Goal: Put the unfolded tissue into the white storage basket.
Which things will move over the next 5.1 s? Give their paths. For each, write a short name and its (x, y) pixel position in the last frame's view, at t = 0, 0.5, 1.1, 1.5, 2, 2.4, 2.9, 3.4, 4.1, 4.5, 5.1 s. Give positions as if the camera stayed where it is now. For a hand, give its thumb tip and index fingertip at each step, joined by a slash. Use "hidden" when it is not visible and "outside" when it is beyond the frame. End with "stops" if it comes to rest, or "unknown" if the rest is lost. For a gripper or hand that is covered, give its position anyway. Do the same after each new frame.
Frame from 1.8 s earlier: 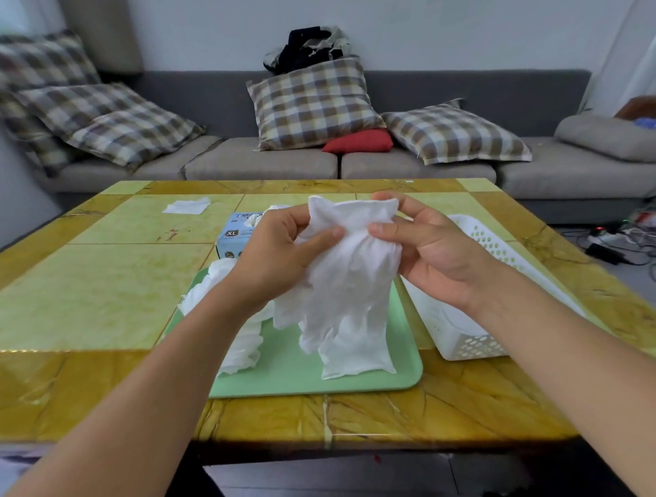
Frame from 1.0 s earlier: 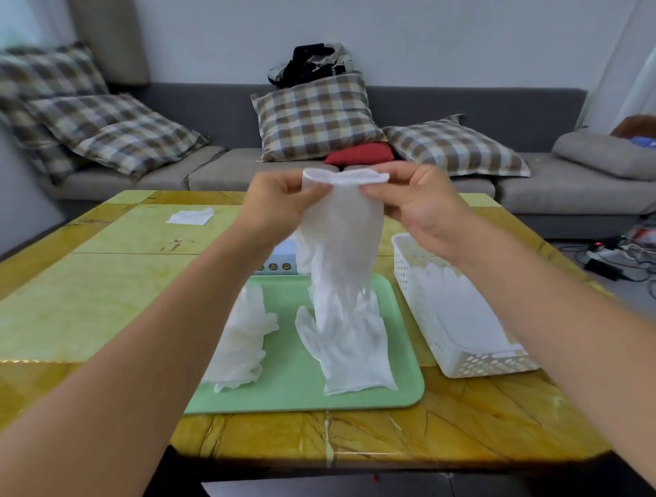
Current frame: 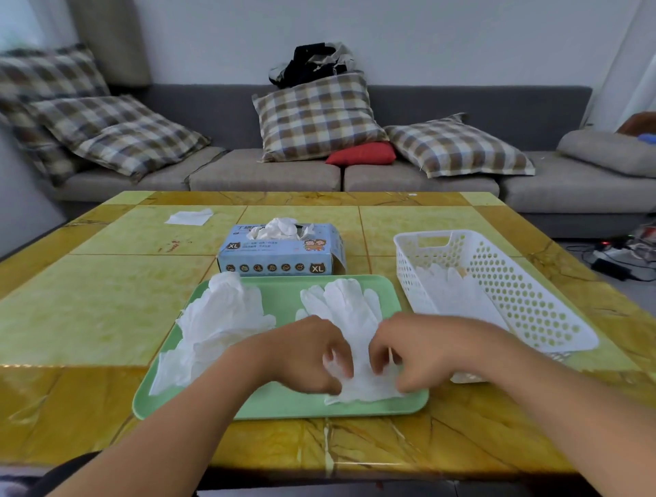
white disposable glove: (354, 338) (355, 346) (350, 340) (347, 342) (348, 344) (357, 338) (360, 334) (361, 322) (466, 249) (620, 211) (501, 186)
left hand: (337, 379)/(351, 372) (340, 339)/(318, 312) (331, 328)/(321, 306) (300, 310)/(303, 310) (340, 338)/(322, 328) (356, 401)/(337, 377) (352, 382)/(346, 377) (364, 357)/(352, 341) (452, 178)/(430, 196) (541, 126)/(530, 143) (488, 139)/(482, 144)
right hand: (401, 377)/(382, 374) (347, 304)/(353, 292) (363, 279)/(375, 268) (372, 295)/(364, 282) (372, 394)/(377, 380) (372, 397)/(373, 384) (399, 380)/(393, 382) (376, 342)/(372, 340) (469, 178)/(449, 175) (607, 111)/(570, 119) (521, 143)/(508, 152)

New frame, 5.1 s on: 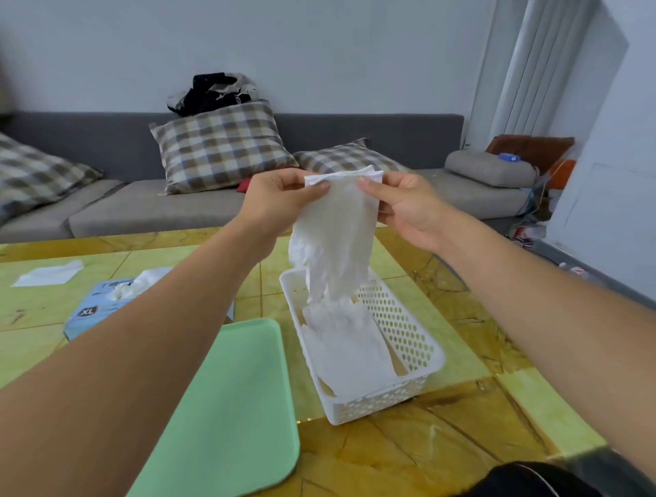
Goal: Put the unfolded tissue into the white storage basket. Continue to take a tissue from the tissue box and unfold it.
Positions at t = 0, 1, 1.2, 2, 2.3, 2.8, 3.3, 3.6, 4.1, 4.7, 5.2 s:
white disposable glove: (335, 234) (354, 362) (359, 356) (358, 365) (343, 362) (332, 351) stops
white disposable glove: hidden hidden hidden hidden hidden hidden hidden hidden (56, 442) (68, 422) (149, 369)
left hand: (326, 186)/(324, 190) (350, 345)/(339, 331) (346, 370)/(337, 332) (339, 379)/(329, 330) (345, 348)/(331, 335) (32, 397)/(25, 371) (29, 436)/(42, 389) (43, 435)/(34, 429) (42, 437)/(75, 397) (41, 470)/(61, 379) (53, 458)/(62, 387)
right hand: (359, 187)/(356, 193) (346, 327)/(343, 317) (337, 339)/(332, 309) (338, 371)/(334, 344) (342, 384)/(328, 337) (65, 410)/(50, 382) (81, 449)/(96, 409) outside/(29, 440) (98, 475)/(99, 460) (112, 455)/(125, 443) (180, 340)/(183, 319)

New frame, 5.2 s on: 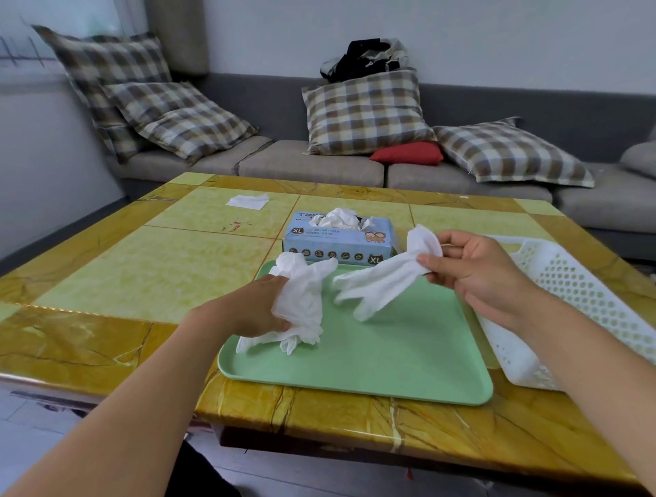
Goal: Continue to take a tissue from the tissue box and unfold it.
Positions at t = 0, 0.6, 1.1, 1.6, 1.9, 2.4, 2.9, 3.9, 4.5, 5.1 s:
white disposable glove: (390, 277) (416, 295) (402, 314) (424, 243) (408, 319) (408, 344) stops
white disposable glove: hidden hidden hidden hidden hidden (296, 315) (296, 311) (432, 243) (408, 280) (407, 281)
left hand: (293, 324)/(292, 279) (423, 274)/(421, 260) (397, 257)/(397, 269) (400, 260)/(405, 253) (394, 365)/(397, 352) (324, 263)/(323, 248) (280, 339)/(302, 270) (391, 240)/(365, 198) (395, 233)/(365, 256) (394, 235)/(379, 250)
right hand: (419, 260)/(416, 244) (441, 254)/(418, 222) (415, 268)/(407, 266) (425, 269)/(422, 267) (431, 363)/(416, 366) (342, 310)/(342, 305) (322, 317)/(319, 320) (427, 198)/(413, 198) (427, 231)/(405, 237) (420, 237)/(410, 236)

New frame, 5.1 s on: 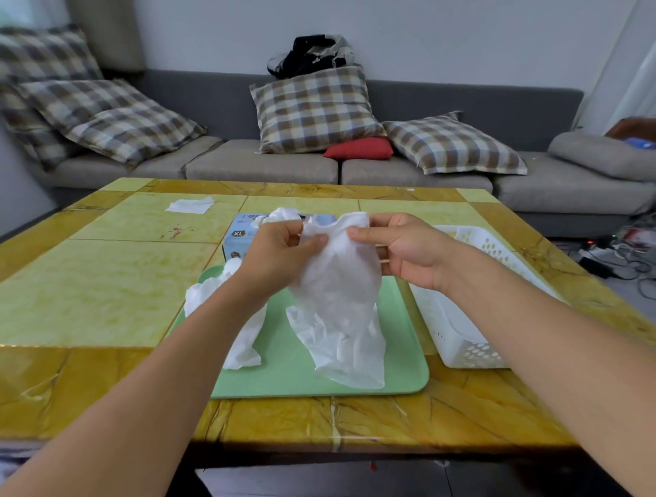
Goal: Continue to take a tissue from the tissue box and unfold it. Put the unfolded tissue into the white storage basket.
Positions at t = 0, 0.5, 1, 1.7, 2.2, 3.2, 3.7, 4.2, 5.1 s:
white disposable glove: (338, 279) (334, 257) (342, 318) (345, 320) (346, 322) (373, 298) (378, 281) (497, 237) (488, 239)
left hand: (324, 234)/(313, 249) (323, 280)/(327, 271) (330, 359)/(335, 350) (316, 365)/(326, 354) (336, 374)/(326, 361) (374, 280)/(367, 272) (368, 226)/(371, 227) (515, 169)/(502, 177) (462, 245)/(452, 248)
right hand: (348, 234)/(343, 233) (356, 287)/(357, 283) (380, 351)/(375, 358) (381, 365)/(377, 365) (363, 375)/(359, 366) (398, 265)/(394, 264) (392, 255)/(376, 244) (519, 149)/(494, 160) (500, 247)/(490, 233)

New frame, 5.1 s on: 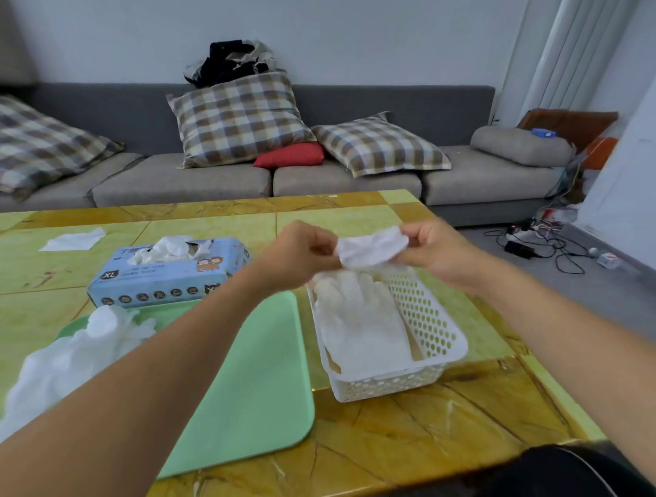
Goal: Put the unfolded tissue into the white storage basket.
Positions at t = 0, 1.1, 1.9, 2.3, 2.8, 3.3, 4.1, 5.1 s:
white disposable glove: (367, 256) (379, 341) (361, 328) (349, 315) stops
white disposable glove: hidden (66, 393) (66, 393) (66, 393) (66, 393) (63, 395) (184, 344) (188, 373)
left hand: (345, 264)/(336, 269) (374, 366)/(346, 328) (352, 367)/(339, 329) (343, 297)/(329, 287) (57, 368)/(48, 331) (41, 377)/(54, 329) (40, 379)/(64, 320) (194, 311)/(207, 315)
right hand: (382, 262)/(372, 247) (359, 353)/(337, 282) (368, 372)/(348, 319) (352, 333)/(346, 268) (53, 414)/(78, 359) (78, 440)/(91, 443) (210, 293)/(194, 310) (212, 311)/(205, 307)

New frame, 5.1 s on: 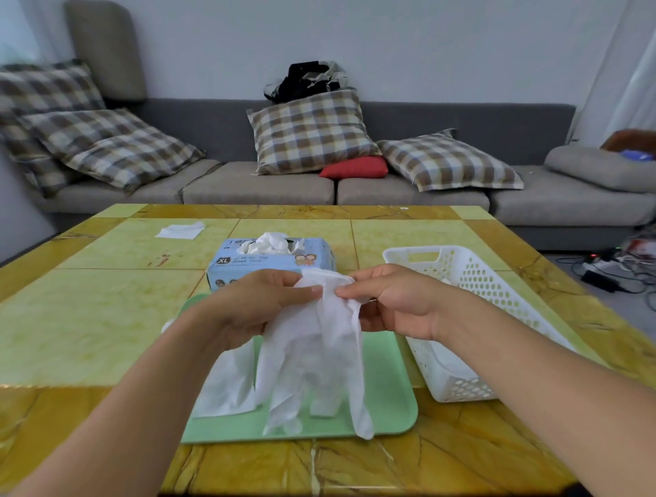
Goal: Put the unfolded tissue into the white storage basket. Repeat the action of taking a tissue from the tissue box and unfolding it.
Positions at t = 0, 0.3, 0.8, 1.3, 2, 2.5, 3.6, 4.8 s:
white disposable glove: (316, 348) (322, 267) (327, 340) (325, 377) (326, 372) (325, 370) (292, 384) (292, 384)
white disposable glove: (228, 379) (228, 379) (228, 379) (228, 379) (228, 379) (228, 379) (176, 375) (321, 301)
left hand: (323, 295)/(325, 301) (313, 225)/(316, 233) (307, 369)/(323, 370) (328, 345)/(328, 333) (321, 362)/(302, 330) (320, 354)/(310, 313) (179, 375)/(198, 314) (195, 343)/(201, 316)
right hand: (335, 297)/(325, 294) (349, 218)/(340, 213) (346, 378)/(340, 385) (337, 360)/(339, 346) (327, 335)/(320, 294) (370, 329)/(357, 319) (227, 409)/(231, 401) (370, 247)/(349, 249)

